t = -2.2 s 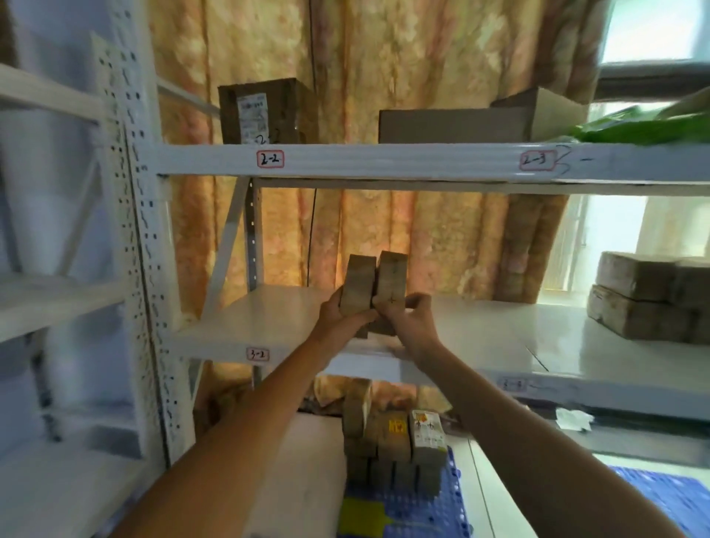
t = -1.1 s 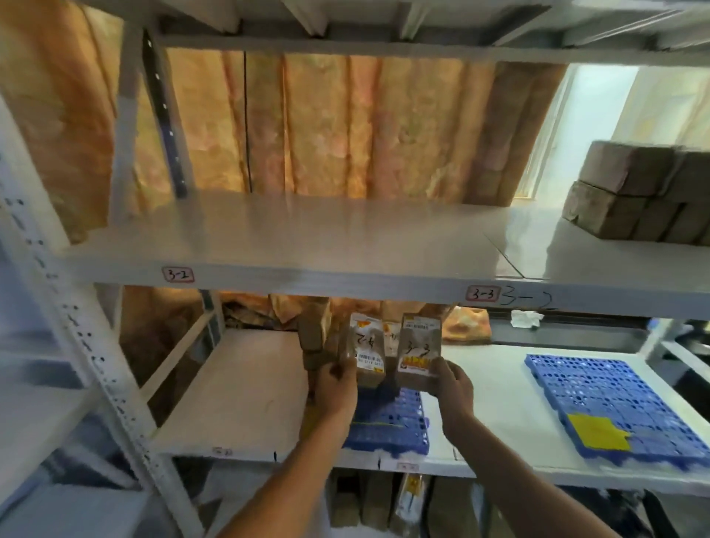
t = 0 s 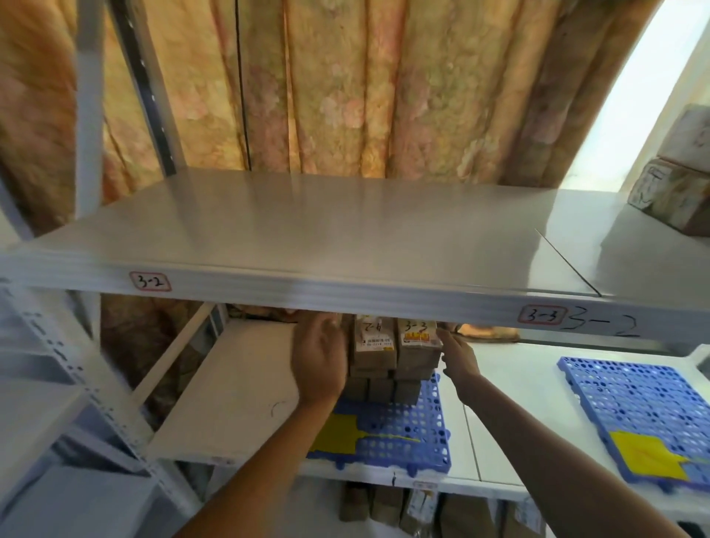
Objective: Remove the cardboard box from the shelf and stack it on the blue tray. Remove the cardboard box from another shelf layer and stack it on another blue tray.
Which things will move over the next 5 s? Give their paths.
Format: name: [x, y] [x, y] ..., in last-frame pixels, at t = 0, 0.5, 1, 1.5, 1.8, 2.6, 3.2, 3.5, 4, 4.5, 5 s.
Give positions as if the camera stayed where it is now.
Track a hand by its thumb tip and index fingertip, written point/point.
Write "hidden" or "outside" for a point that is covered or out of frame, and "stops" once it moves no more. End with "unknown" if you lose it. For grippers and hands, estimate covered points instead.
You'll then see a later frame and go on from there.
small cardboard box with handwriting: [686, 139] [686, 139] [686, 139] [686, 139] [686, 139] [686, 139] [700, 149] outside outside outside outside
left hand: [329, 322]/[337, 318] [316, 322]/[315, 324] [302, 337]/[295, 338] [382, 351]/[364, 328] outside/[695, 432] outside outside outside outside outside outside
right hand: [439, 329]/[435, 334] [426, 332]/[418, 335] [443, 339]/[436, 344] [505, 381]/[503, 353] outside outside outside outside outside outside outside

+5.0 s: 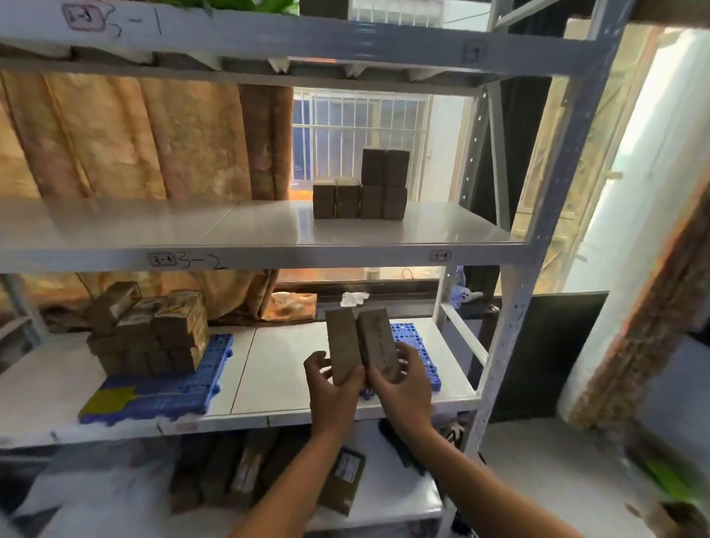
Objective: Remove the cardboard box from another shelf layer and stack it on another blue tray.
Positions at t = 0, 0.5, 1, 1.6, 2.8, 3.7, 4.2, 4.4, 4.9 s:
small cardboard box with handwriting: [344, 345] [333, 331] [337, 335] [343, 331] stops
small plain cardboard box: [377, 345] [371, 325] [364, 333] stops
left hand: [362, 365]/[330, 351] [314, 336]/[329, 339] [325, 341]/[341, 343] [338, 330]/[342, 331] [342, 307]/[338, 309] [313, 189]/[313, 195] [325, 179]/[319, 192] [323, 181]/[316, 191] [340, 202]/[317, 203]
right hand: [368, 367]/[390, 345] [391, 329]/[378, 333] [376, 336]/[365, 342] [372, 337]/[364, 345] [381, 313]/[390, 312] [350, 205]/[353, 211] [347, 181]/[356, 194] [348, 176]/[354, 194] [340, 207]/[368, 205]

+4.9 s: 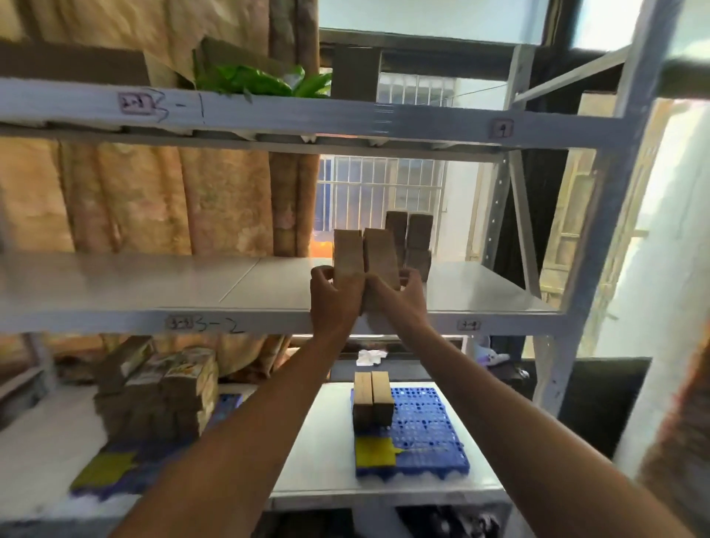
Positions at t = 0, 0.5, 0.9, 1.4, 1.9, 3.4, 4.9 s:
small taped cardboard box: [348, 261] [399, 417] [417, 417] [411, 398] [400, 390] stops
small brown cardboard box: [382, 261] [434, 418] [443, 417] [432, 396] [418, 393] stops
small cardboard box with white label: [396, 227] [396, 227] [396, 227] [396, 227] [396, 227] [396, 227] [416, 245]
small cardboard box with clear tape: [419, 231] [419, 231] [419, 231] [419, 231] [419, 231] [419, 231] [455, 243]
left hand: [363, 270]/[339, 269] [411, 444]/[389, 430] [419, 428]/[412, 423] [412, 421]/[408, 407] [361, 398]/[352, 388] [380, 254]/[379, 256] [417, 242]/[411, 242]
right hand: [364, 275]/[391, 271] [421, 447]/[443, 433] [423, 432]/[451, 421] [417, 402]/[436, 403] [409, 397]/[427, 398] [430, 271]/[446, 261] [456, 260]/[463, 253]

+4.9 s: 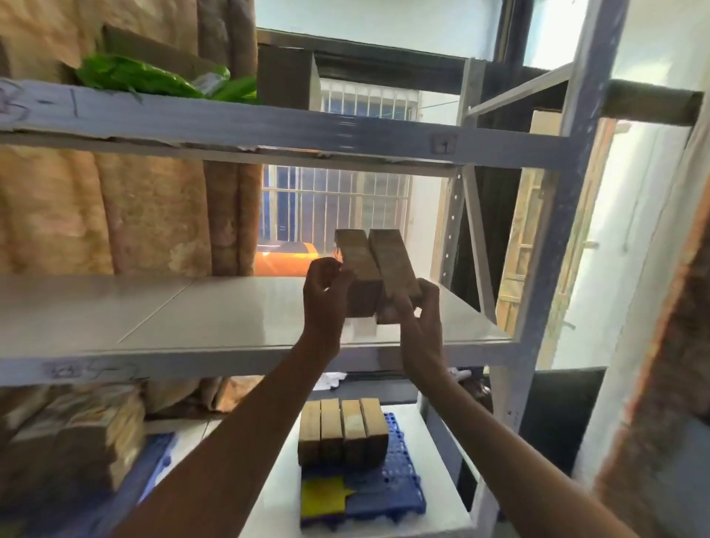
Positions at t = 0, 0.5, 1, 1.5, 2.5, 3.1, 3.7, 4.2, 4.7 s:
small cardboard box with white label: [357, 270] [361, 516] [355, 526] [351, 487] [337, 459] [330, 459] [329, 419] stops
small cardboard box with clear tape: [395, 270] [412, 523] [391, 524] [390, 487] [396, 422] stops
left hand: [354, 268]/[348, 268] outside/[343, 521] outside/[339, 527] [351, 501]/[338, 487] [334, 471]/[327, 462] [299, 450]/[307, 456] [304, 416]/[293, 418] [342, 404]/[346, 401] [338, 284]/[328, 283]
right hand: [395, 289]/[405, 280] outside outside/[402, 534] [393, 506]/[400, 499] [408, 430]/[419, 425] [355, 449]/[355, 440] [352, 410]/[353, 416] [329, 418]/[329, 434] [370, 290]/[385, 281]

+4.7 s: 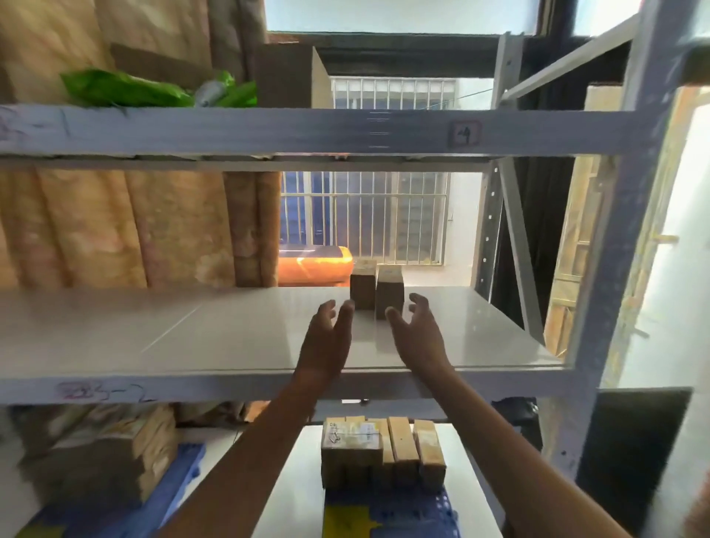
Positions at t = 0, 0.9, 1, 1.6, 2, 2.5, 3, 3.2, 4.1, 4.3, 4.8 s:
small cardboard box with orange sticker: [363, 285] [327, 278] [332, 277] [358, 287] [359, 284] [369, 470] outside [361, 519] [339, 468] [336, 470] [348, 472]
small cardboard box marked 4-5: [389, 292] [398, 292] [398, 292] [382, 290] [382, 288] [430, 500] outside [397, 515] [404, 429] [399, 431] [385, 426]
left hand: [350, 301]/[342, 298] [336, 257]/[334, 274] [323, 262]/[313, 263] [354, 263]/[351, 270] [364, 270]/[352, 268] outside/[352, 485] outside [367, 532]/[344, 510] [334, 474]/[326, 467] [330, 478]/[323, 469] [316, 468]/[328, 466]
right hand: [388, 306]/[406, 294] [411, 283]/[425, 290] [415, 281]/[435, 289] [392, 273]/[386, 283] [385, 277]/[379, 284] outside/[444, 456] outside outside/[408, 502] [420, 427]/[423, 432] [416, 427]/[421, 433] [405, 419]/[404, 416]

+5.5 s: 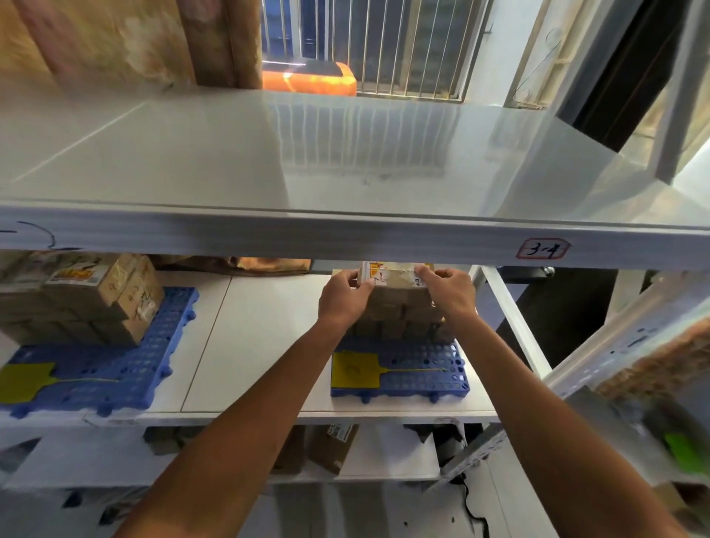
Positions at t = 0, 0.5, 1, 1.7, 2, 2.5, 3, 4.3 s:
blue plastic tray with yellow tag: [399, 355] [399, 355] [399, 355] [399, 355] [394, 357] [372, 360] stops
left hand: [371, 277]/[359, 270] [297, 290]/[301, 295] [310, 300]/[325, 300] [317, 330]/[331, 336] [316, 331]/[337, 337] [296, 337]/[314, 345] [292, 341]/[305, 348] outside
right hand: [419, 264]/[424, 277] [471, 297]/[455, 306] [463, 304]/[447, 310] [466, 348]/[460, 347] [459, 352]/[452, 348] [439, 352]/[430, 349] [441, 355]/[433, 372] [127, 333]/[158, 324]

